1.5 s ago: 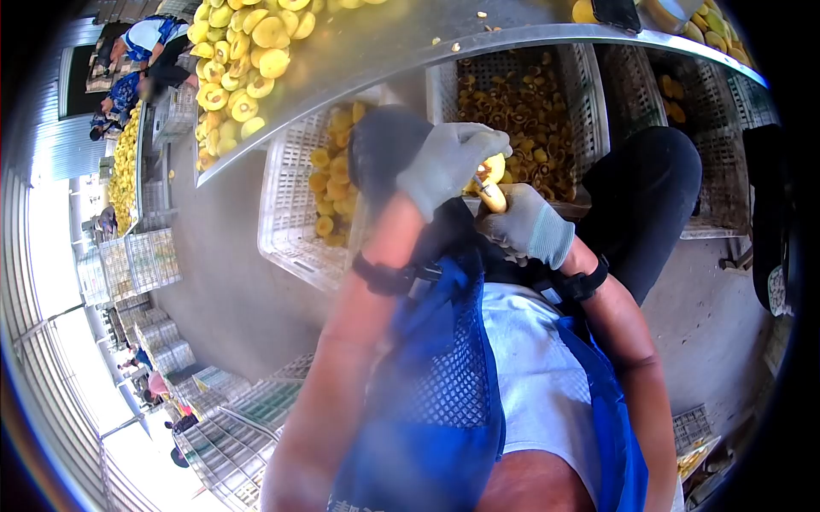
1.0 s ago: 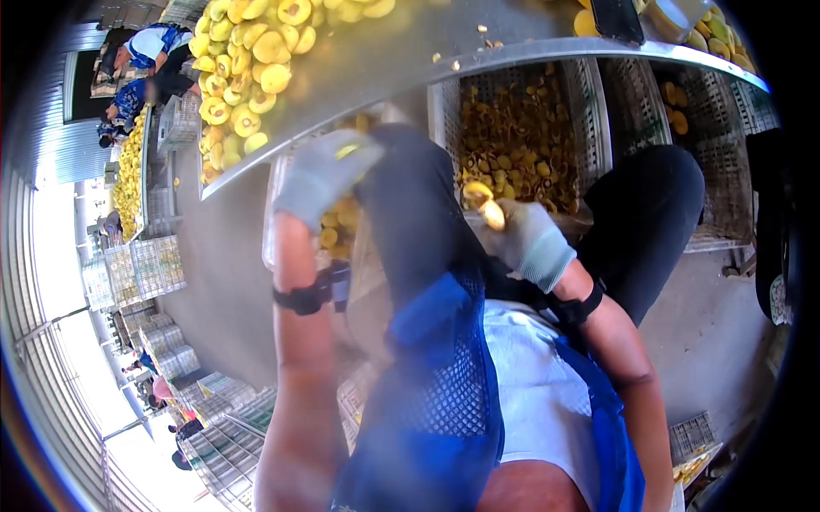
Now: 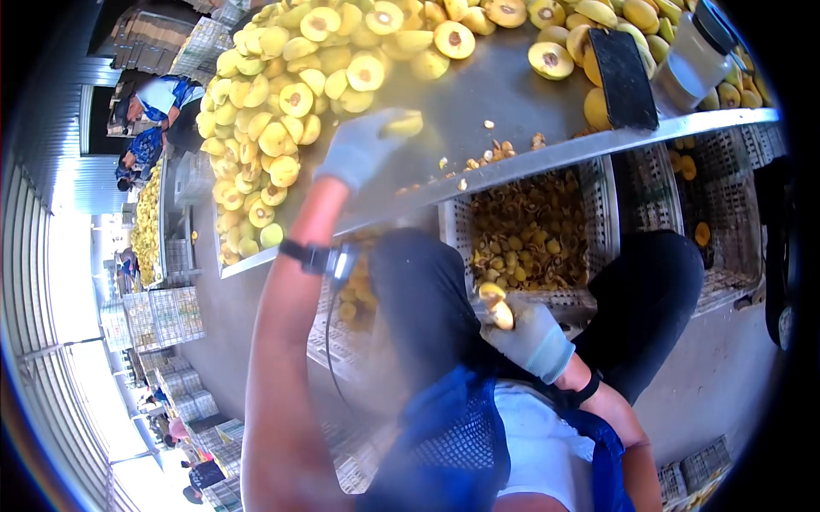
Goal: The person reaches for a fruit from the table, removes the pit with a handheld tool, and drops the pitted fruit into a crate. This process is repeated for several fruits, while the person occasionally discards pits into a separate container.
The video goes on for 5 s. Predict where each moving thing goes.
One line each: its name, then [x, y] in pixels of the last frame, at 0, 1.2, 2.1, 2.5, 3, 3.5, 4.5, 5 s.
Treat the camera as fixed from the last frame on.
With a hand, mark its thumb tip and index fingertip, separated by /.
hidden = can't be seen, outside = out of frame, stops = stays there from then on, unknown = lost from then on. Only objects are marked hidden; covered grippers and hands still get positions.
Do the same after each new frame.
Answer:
wooden-handled pitting tool: [500, 311] [522, 297] [496, 313] [496, 326] [500, 326] [498, 336] [492, 331] [494, 330]
yellow peach half: [402, 125] [475, 318] [463, 303] [470, 308] [472, 325] [477, 327] [475, 335] [342, 292]
left hand: [405, 138]/[407, 114] [489, 328]/[478, 287] [473, 309]/[456, 269] [473, 312]/[465, 273] [496, 332]/[480, 288] [490, 328]/[491, 298] [479, 295]/[494, 306] [363, 287]/[354, 272]
right hand: [486, 326]/[492, 312] [507, 310]/[507, 337] [485, 336]/[487, 320] [485, 356]/[481, 352] [487, 346]/[489, 341] [490, 362]/[489, 359] [486, 352]/[490, 350] [496, 342]/[496, 339]

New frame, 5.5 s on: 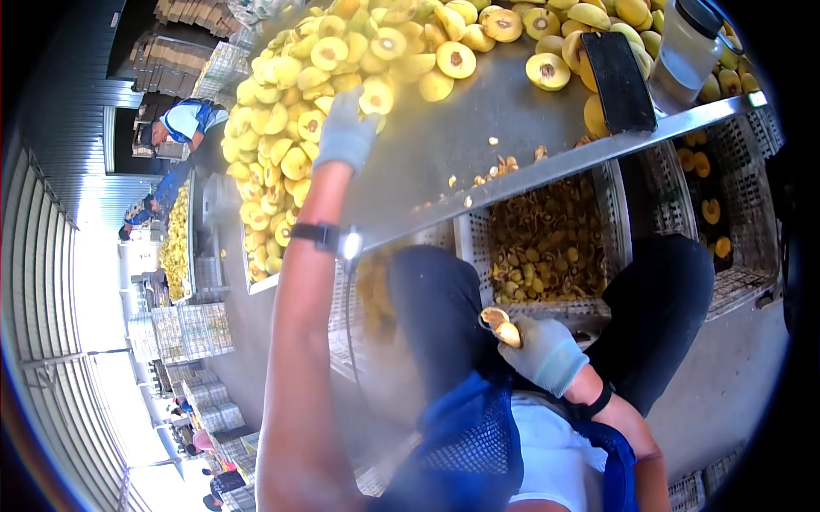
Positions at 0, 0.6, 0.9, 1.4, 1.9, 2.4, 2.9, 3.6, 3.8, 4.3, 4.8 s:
wooden-handled pitting tool: [506, 332] [509, 322] [519, 312] [504, 329] [503, 331] [503, 330] [506, 332] [503, 345] [502, 351] [500, 354] [498, 362]
yellow peach half: [375, 99] [422, 162] [483, 295] [473, 344] [472, 339] [469, 345] [475, 348] [481, 358] [485, 356] [484, 354] [423, 342]
left hand: [377, 114]/[356, 90] [433, 170]/[426, 152] [495, 297]/[487, 263] [481, 329]/[479, 313] [480, 329]/[478, 313] [478, 333]/[478, 319] [493, 347]/[482, 303] [483, 307]/[509, 319] [506, 308]/[514, 327] [488, 295]/[515, 324] [416, 294]/[441, 291]
right hand: [505, 339]/[512, 339] [499, 332]/[508, 324] [503, 332]/[510, 320] [497, 347]/[503, 339] [499, 350]/[506, 344] [497, 347]/[502, 341] [501, 360]/[505, 364] [500, 375]/[508, 378] [495, 380]/[505, 382] [491, 385]/[497, 386] [483, 397]/[488, 394]

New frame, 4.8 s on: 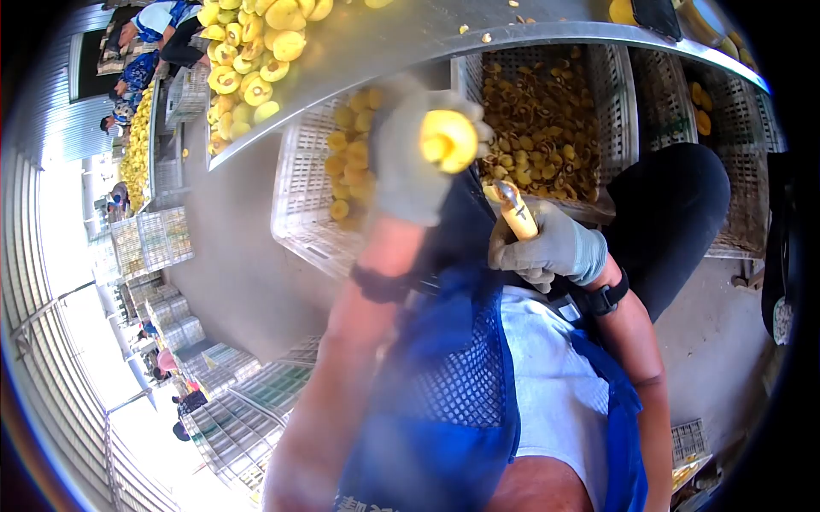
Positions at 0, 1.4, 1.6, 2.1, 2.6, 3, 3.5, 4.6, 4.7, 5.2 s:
wooden-handled pitting tool: [516, 214] [521, 178] [544, 168] [574, 164] [567, 172] [528, 178] [526, 190] [529, 200] [530, 204] [516, 210]
yellow peach half: hidden [484, 112] [483, 130] [517, 170] [518, 164] [490, 145] [496, 154] [502, 153] [502, 155] [513, 183]
left hand: [429, 101]/[458, 107] [492, 113]/[481, 79] [491, 140]/[486, 100] [510, 176]/[510, 135] [525, 175]/[509, 135] [502, 159]/[492, 112] [532, 180]/[492, 118] [534, 181]/[506, 123] [535, 182]/[511, 124] [519, 165]/[526, 147]
right hand: [497, 259]/[501, 258] [500, 208]/[500, 200] [510, 192]/[515, 196] [537, 178]/[539, 159] [538, 186]/[542, 165] [508, 196]/[509, 180] [505, 213]/[495, 211] [500, 228]/[509, 234] [502, 238]/[514, 245] [501, 245]/[511, 252]

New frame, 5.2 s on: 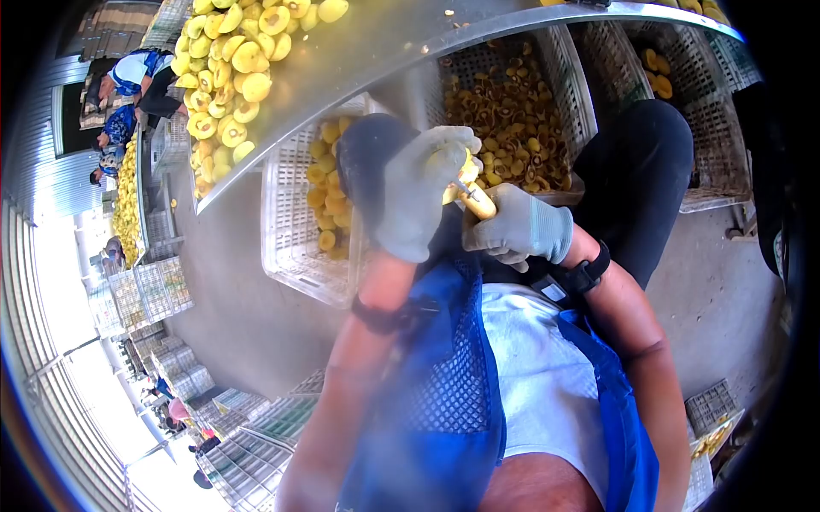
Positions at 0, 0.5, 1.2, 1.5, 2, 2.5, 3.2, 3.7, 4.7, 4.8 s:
wooden-handled pitting tool: [477, 201] [475, 205] [475, 197] [480, 191] [481, 186] [474, 187] [478, 172] [475, 190] [484, 174] [475, 174]
yellow peach half: [463, 173] [466, 177] [422, 173] [312, 188] hidden hidden hidden hidden hidden hidden
yellow peach half: hidden hidden hidden hidden [244, 52] [287, 74] [455, 150] [460, 163] [311, 178] [301, 179]
left hand: [463, 155]/[470, 138] [461, 153]/[485, 153] [433, 143]/[439, 140] [307, 159]/[308, 151] [267, 57]/[238, 41] [283, 73]/[282, 53] [437, 114]/[455, 107] [473, 148]/[476, 127] [292, 149]/[284, 139] [284, 129]/[273, 119]
right hand: [468, 237]/[479, 242] [470, 252]/[482, 255] [472, 224]/[470, 213] [470, 220]/[475, 212] [468, 202]/[466, 189] [460, 201]/[465, 190] [465, 189]/[471, 186] [469, 230]/[477, 231] [461, 218]/[466, 222] [455, 215]/[460, 218]

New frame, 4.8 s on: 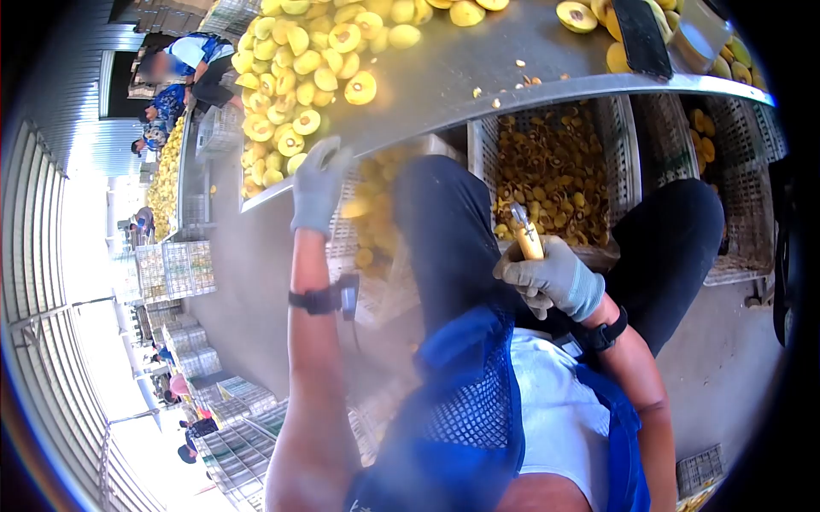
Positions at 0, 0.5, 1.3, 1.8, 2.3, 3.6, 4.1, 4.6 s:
wooden-handled pitting tool: [527, 237] [532, 225] [536, 225] [531, 230] [534, 240] [535, 249] [536, 253] [530, 242]
orange-yellow peach half: [360, 88] [373, 85] [510, 183] [509, 201] [512, 211] [521, 217] [526, 219] [534, 223]
left hand: [348, 155]/[337, 142] [383, 93]/[361, 75] [508, 194]/[495, 155] [510, 209]/[489, 168] [527, 230]/[505, 180] [538, 226]/[516, 184] [539, 229]/[524, 185] [539, 196]/[545, 199]
right hand: [503, 274]/[506, 275] [509, 253]/[510, 245] [515, 247]/[518, 231] [510, 250]/[511, 239] [509, 272]/[514, 277] [512, 269]/[518, 274] [517, 277]/[522, 281] [516, 251]/[525, 254]

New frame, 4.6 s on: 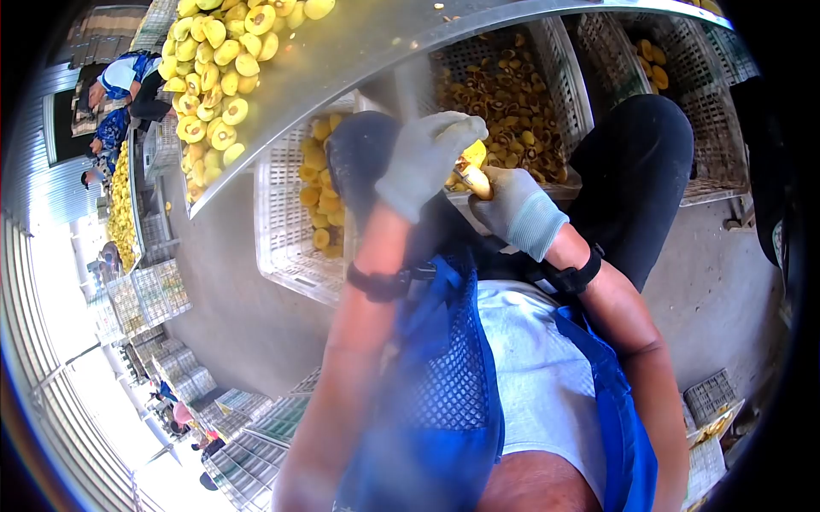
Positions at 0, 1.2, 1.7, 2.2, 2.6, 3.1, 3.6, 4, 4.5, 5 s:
wooden-handled pitting tool: [475, 180] [472, 191] [474, 192] [475, 194] [472, 195] [472, 194] [468, 196] [493, 167] [477, 172] [473, 164]
orange-yellow peach half: [470, 155] [461, 169] [465, 163] [469, 163] [467, 164] [451, 151] [465, 156] [421, 145] hidden hidden
left hand: [472, 127]/[481, 132] [459, 143]/[475, 146] [457, 139]/[471, 136] [454, 129]/[485, 141] [447, 119]/[475, 130] [414, 105]/[450, 118] [435, 111]/[465, 123] [367, 111]/[415, 107] [251, 163]/[246, 161] [246, 112]/[226, 109]
right hand: [461, 192]/[473, 195] [473, 224]/[473, 221] [472, 232]/[478, 231] [470, 239]/[479, 242] [464, 239]/[474, 242] [463, 243]/[465, 249] [465, 247]/[467, 254] [481, 223]/[478, 231] [460, 214]/[460, 215] [456, 195]/[460, 196]

